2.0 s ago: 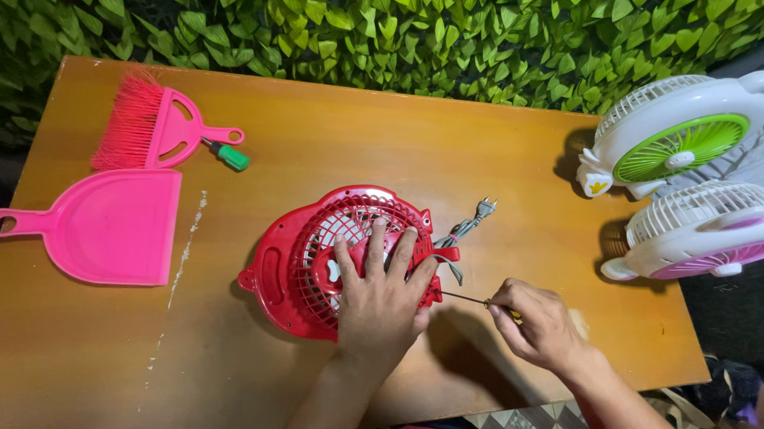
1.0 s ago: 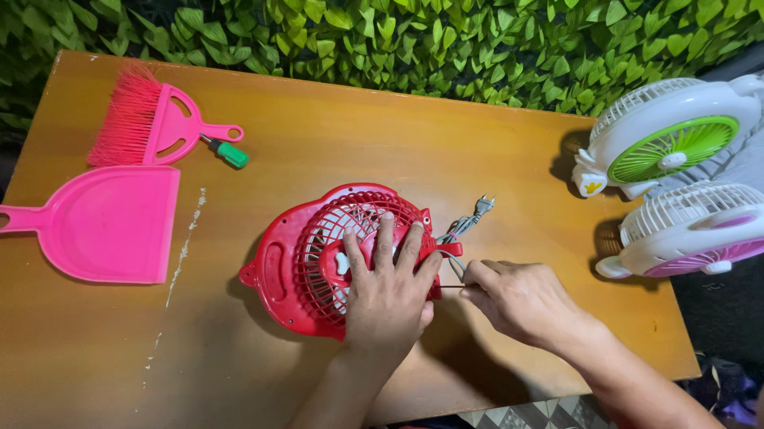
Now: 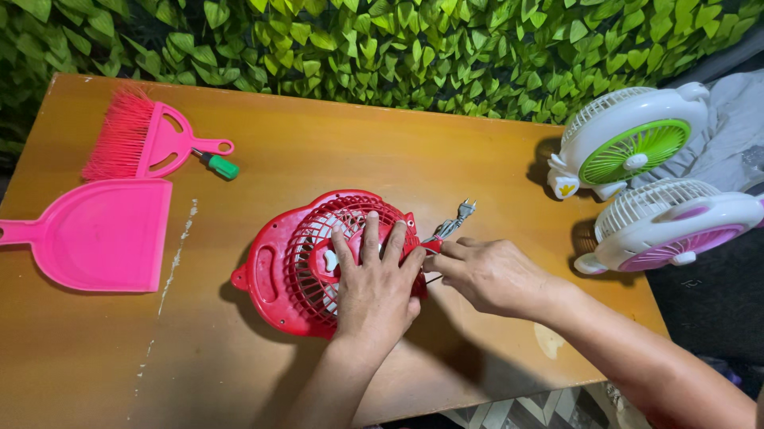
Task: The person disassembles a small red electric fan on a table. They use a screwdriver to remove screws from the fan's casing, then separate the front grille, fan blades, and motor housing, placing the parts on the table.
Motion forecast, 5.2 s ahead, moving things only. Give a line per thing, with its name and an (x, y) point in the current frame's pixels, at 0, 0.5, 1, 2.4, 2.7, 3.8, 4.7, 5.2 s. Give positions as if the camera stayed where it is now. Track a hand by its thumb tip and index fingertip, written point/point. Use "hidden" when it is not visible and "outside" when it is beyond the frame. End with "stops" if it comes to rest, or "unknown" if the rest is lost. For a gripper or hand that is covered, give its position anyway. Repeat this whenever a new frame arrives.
yellow and black screwdriver: (454, 272) (455, 281) (466, 283) (462, 281) (459, 278) hidden (442, 298) (455, 281)
left hand: (408, 302)/(417, 248) (408, 301)/(418, 244) (450, 293)/(453, 268) (449, 289)/(451, 275) (452, 287)/(450, 273) (409, 281)/(407, 218) (416, 272)/(405, 218) (415, 272)/(408, 220)
right hand: (446, 287)/(429, 264) (446, 288)/(434, 262) (448, 296)/(441, 240) (458, 280)/(470, 274) (461, 283)/(467, 273) (439, 296)/(428, 279) (428, 321)/(425, 288) (448, 284)/(447, 275)

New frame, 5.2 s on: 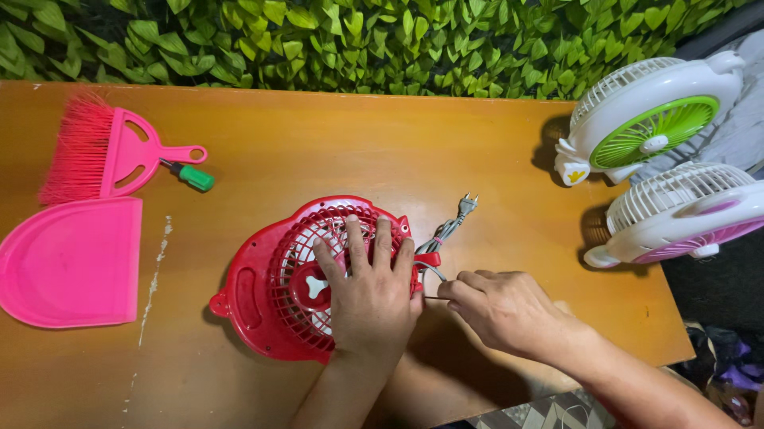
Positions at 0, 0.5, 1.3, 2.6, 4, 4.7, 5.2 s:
yellow and black screwdriver: (460, 302) (502, 235) (452, 251) stops
left hand: (415, 291)/(405, 235) (410, 318)/(419, 255) (409, 326)/(417, 261) (410, 326)/(418, 260) (411, 326)/(419, 259) (409, 328)/(418, 259) (418, 325)/(424, 258)
right hand: (452, 305)/(451, 295) (508, 236)/(505, 230) (446, 249)/(452, 245) (445, 250)/(428, 222) (444, 257)/(426, 233) (442, 248)/(422, 218) (441, 250)/(419, 216)

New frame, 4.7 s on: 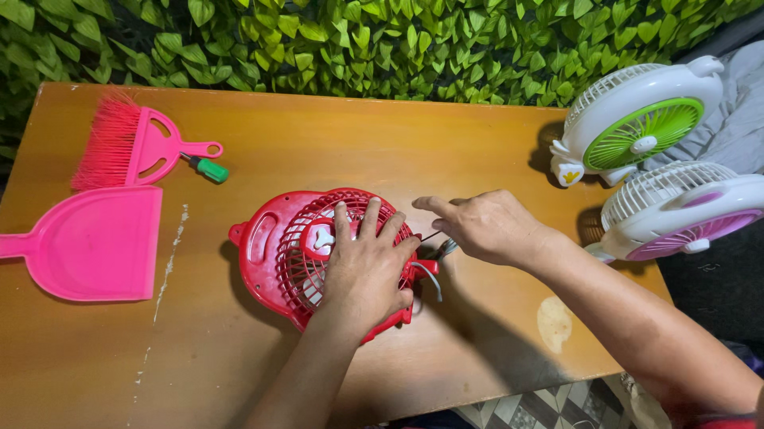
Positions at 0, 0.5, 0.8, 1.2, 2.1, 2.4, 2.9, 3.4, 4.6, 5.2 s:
red fan body with white blades: (327, 262) (330, 262) (333, 268) (333, 268) (332, 257) (346, 245) (338, 247) stops
yellow and black screwdriver: (451, 228) (451, 228) (451, 227) (457, 231) (452, 239) (492, 217) (454, 241) (449, 242) stops
bundled grey power cord: (444, 249) (444, 249) (444, 249) (465, 279) (383, 212) (381, 216) (397, 214) stops
left hand: (406, 303)/(415, 239) (414, 300)/(420, 237) (504, 340)/(489, 316) (475, 286)/(475, 266) (402, 249)/(358, 199) (384, 236)/(371, 189) (401, 257)/(383, 207) stops
right hand: (438, 230)/(420, 203) (436, 231)/(417, 199) (434, 232)/(409, 203) (453, 239)/(430, 225) (447, 251)/(445, 236) (487, 215)/(490, 212) (447, 242)/(452, 237) (439, 245)/(447, 240) (427, 252)/(426, 224) (438, 248)/(412, 235)

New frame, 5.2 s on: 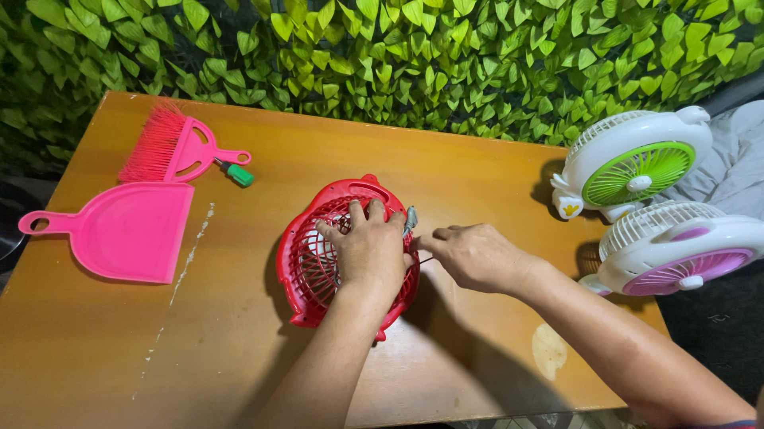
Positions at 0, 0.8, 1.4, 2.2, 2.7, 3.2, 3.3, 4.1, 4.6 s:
red fan body with white blades: (349, 257) (347, 257) (346, 255) (353, 260) (350, 247) (343, 250) (346, 250) (362, 256) (402, 243)
yellow and black screwdriver: (445, 253) (445, 252) (443, 256) (453, 255) (448, 254) (443, 262) (443, 263) (495, 265) (504, 263)
bundled grey power cord: (408, 223) (407, 222) (406, 222) (408, 225) (413, 221) (409, 228) (410, 227) (373, 236) (375, 214)
left hand: (406, 265)/(394, 221) (407, 266)/(394, 220) (407, 266)/(394, 219) (408, 267)/(397, 217) (408, 256)/(394, 215) (404, 261)/(393, 217) (406, 260)/(394, 217) (393, 254)/(346, 196) (389, 225)/(361, 189)
right hand: (440, 257)/(417, 243) (443, 260)/(415, 245) (432, 266)/(427, 247) (439, 256)/(420, 235) (436, 253)/(444, 240) (434, 265)/(438, 258) (435, 265)/(427, 259) (506, 271)/(508, 257) (458, 272)/(455, 254)

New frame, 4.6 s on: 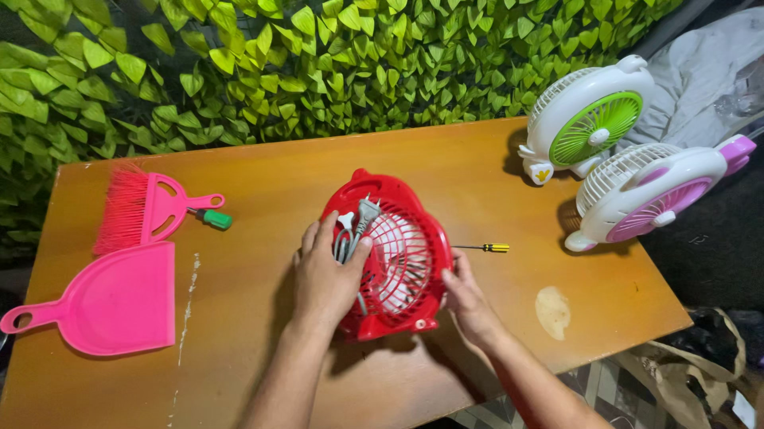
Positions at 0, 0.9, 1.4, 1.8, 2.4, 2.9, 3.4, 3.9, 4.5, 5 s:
red fan body with white blades: (384, 256) (412, 276) (408, 280) (409, 276) (406, 290) (413, 269) stops
red front cover with white grille: hidden (424, 261) (410, 268) (410, 265) (441, 240) (520, 185) (530, 129) (490, 155) (465, 175) (461, 174)
bundled grey power cord: (351, 236) (320, 270) (296, 274) (296, 274) (296, 274) (296, 274) (296, 274) (296, 274) (317, 305) (313, 293)
left hand: (367, 243)/(332, 213) (327, 274)/(311, 251) (365, 258)/(331, 238) (366, 255)/(334, 231) (352, 235)/(345, 218) (348, 269)/(339, 251) (334, 277)/(344, 271) (341, 277)/(349, 273) (313, 294)/(317, 286) (347, 338)/(332, 309)
right hand: (444, 272)/(439, 252) (448, 252)/(460, 215) (453, 234)/(464, 224) (454, 230)/(463, 222) (489, 215)/(493, 213) (526, 209)/(518, 210) (562, 174)/(550, 167) (511, 203)/(527, 188) (479, 223)/(476, 211) (470, 261)/(460, 244)

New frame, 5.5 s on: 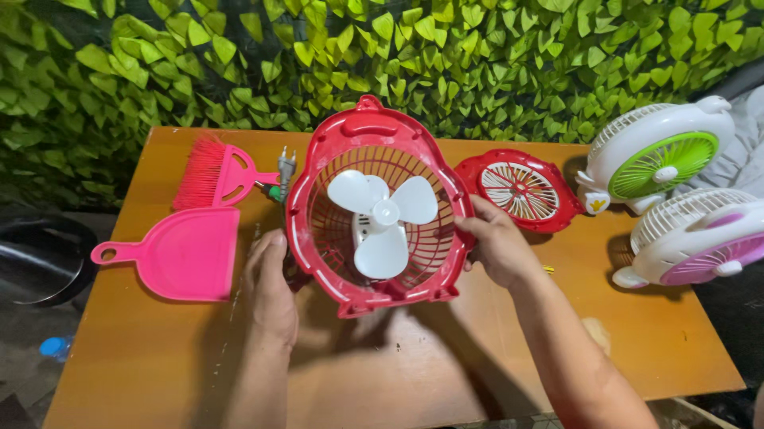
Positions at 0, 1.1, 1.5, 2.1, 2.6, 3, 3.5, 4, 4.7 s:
red fan body with white blades: (377, 212) (303, 254) (305, 252) (367, 282) (378, 283) (375, 281) (376, 266) (376, 266) (378, 284)
bundled grey power cord: (285, 181) (200, 228) (204, 223) (286, 247) (300, 244) (302, 243) (289, 273) stops
left hand: (291, 246)/(298, 236) (208, 299)/(214, 288) (210, 296)/(216, 282) (293, 294)/(297, 289) (309, 293)/(313, 289) (286, 283)/(299, 277) (273, 302)/(265, 286) (258, 308)/(260, 296) (451, 282)/(454, 276)
right hand: (459, 217)/(449, 205) (389, 358)/(392, 343) (412, 297)/(411, 292) (464, 222)/(463, 212) (448, 212)/(450, 212) (444, 201)/(444, 199) (217, 238)/(220, 233) (267, 216)/(264, 210) (470, 280)/(464, 276)

